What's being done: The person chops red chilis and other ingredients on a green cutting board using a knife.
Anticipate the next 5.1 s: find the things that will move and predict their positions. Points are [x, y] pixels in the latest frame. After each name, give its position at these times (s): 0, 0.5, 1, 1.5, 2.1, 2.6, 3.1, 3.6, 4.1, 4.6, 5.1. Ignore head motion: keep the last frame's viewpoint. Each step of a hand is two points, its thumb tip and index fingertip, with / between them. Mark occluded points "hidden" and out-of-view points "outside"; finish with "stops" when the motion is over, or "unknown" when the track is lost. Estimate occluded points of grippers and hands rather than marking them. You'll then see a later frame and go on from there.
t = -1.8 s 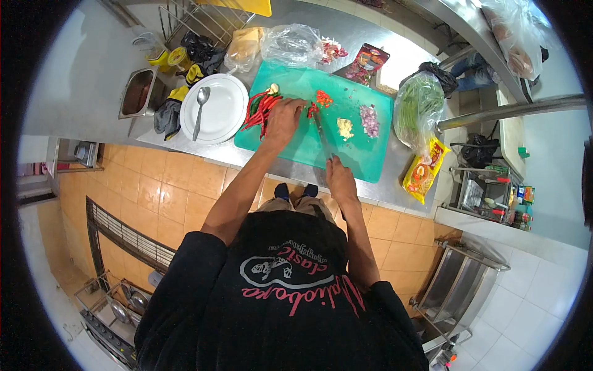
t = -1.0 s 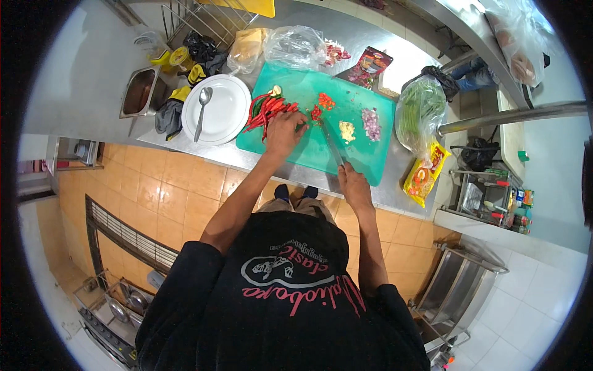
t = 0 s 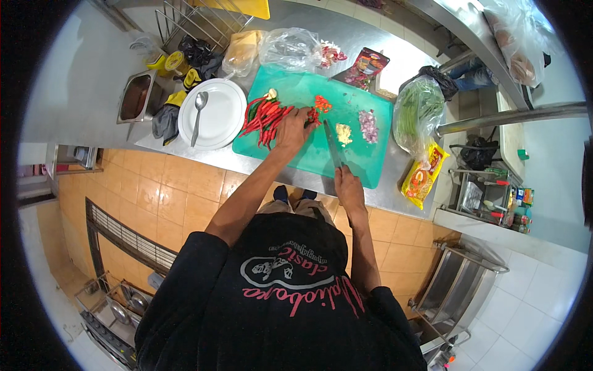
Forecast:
kitchen knife: [333, 148] [325, 148] [318, 143] [317, 145] [313, 144] [319, 138] [326, 138] [333, 136] [328, 133] [322, 141] [325, 129]
long red chili: hidden hidden hidden hidden [255, 104] [292, 124] stops
left hand: [315, 124]/[309, 107] [295, 114]/[296, 106] [267, 105]/[269, 100] [260, 106]/[260, 100] [261, 106]/[259, 99] [292, 127]/[291, 116] stops
right hand: [337, 168]/[340, 170] [330, 165]/[334, 168] [325, 162]/[329, 163] [323, 165]/[328, 167] [321, 163]/[325, 164] [325, 155]/[329, 156] [330, 155]/[334, 157] [336, 154]/[340, 158] [333, 148]/[337, 152] [331, 159]/[335, 160] [332, 146]/[337, 147]

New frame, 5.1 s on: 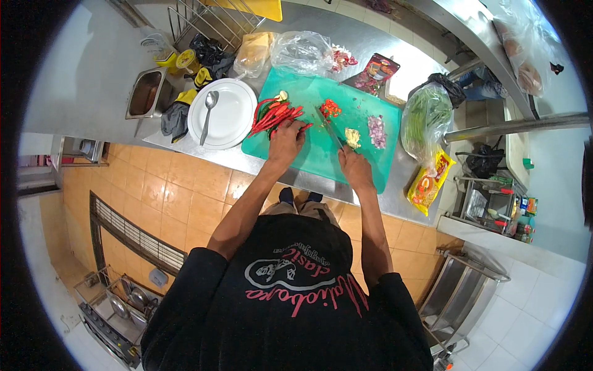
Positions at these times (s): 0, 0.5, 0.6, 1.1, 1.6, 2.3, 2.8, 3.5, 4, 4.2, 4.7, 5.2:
kitchen knife: [334, 133] [336, 131] [336, 135] [329, 144] [328, 144] [324, 140] [324, 139] [323, 135] [323, 142] [325, 147] stops
long red chili: [304, 128] [309, 128] [310, 128] [313, 127] [309, 141] stops
left hand: [301, 132]/[301, 122] [305, 132]/[306, 122] [307, 131]/[308, 121] [312, 127]/[313, 118] stops
right hand: [340, 150]/[345, 151] [343, 150]/[347, 153] [342, 152]/[346, 155] [331, 162]/[335, 164] [329, 162]/[333, 165] [325, 157]/[329, 160] [324, 155]/[327, 159] [323, 151]/[326, 155] [324, 158]/[327, 162] [327, 165]/[330, 169] stops

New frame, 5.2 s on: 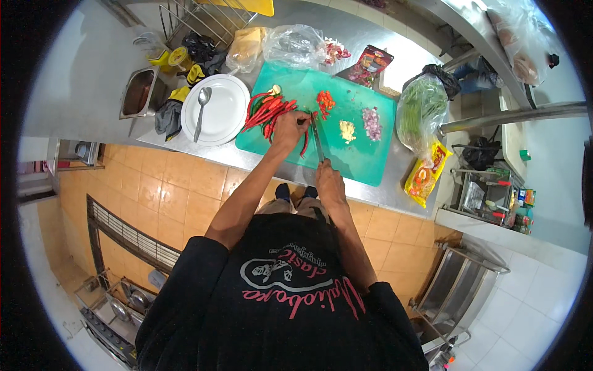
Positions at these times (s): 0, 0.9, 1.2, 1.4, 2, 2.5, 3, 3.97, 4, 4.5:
kitchen knife: [318, 144] [316, 136] [314, 131] [316, 138] [316, 140] [316, 133] [319, 139] [317, 141] [317, 141] [316, 136]
right hand: [320, 161]/[324, 165] [317, 155]/[320, 157] [315, 148]/[319, 151] [316, 153]/[319, 157] [318, 156]/[321, 159] [317, 152]/[321, 155] [321, 157]/[325, 161] [320, 159]/[323, 162] [320, 159]/[323, 162] [316, 154]/[319, 157]

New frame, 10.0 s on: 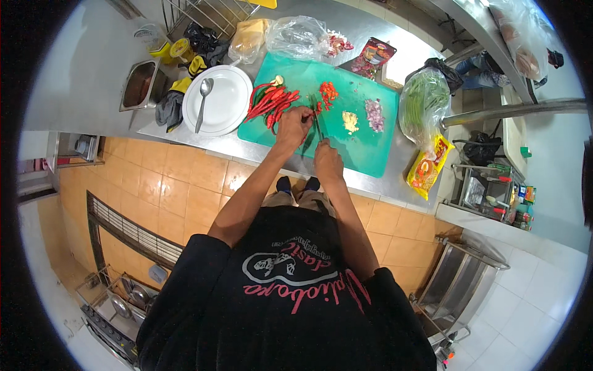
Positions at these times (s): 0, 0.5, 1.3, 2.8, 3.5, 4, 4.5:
long red chili: [306, 130] [307, 126] [308, 116] stops

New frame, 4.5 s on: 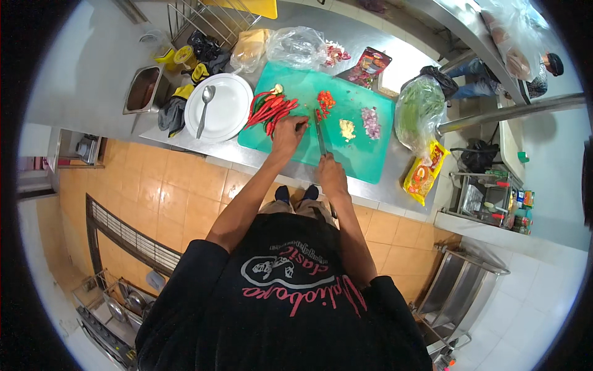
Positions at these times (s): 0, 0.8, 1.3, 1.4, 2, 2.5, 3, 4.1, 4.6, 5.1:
kitchen knife: [321, 138] [317, 143] [315, 137] [314, 134] [313, 132] [314, 134] [317, 147] [314, 139] [317, 150] [317, 143]

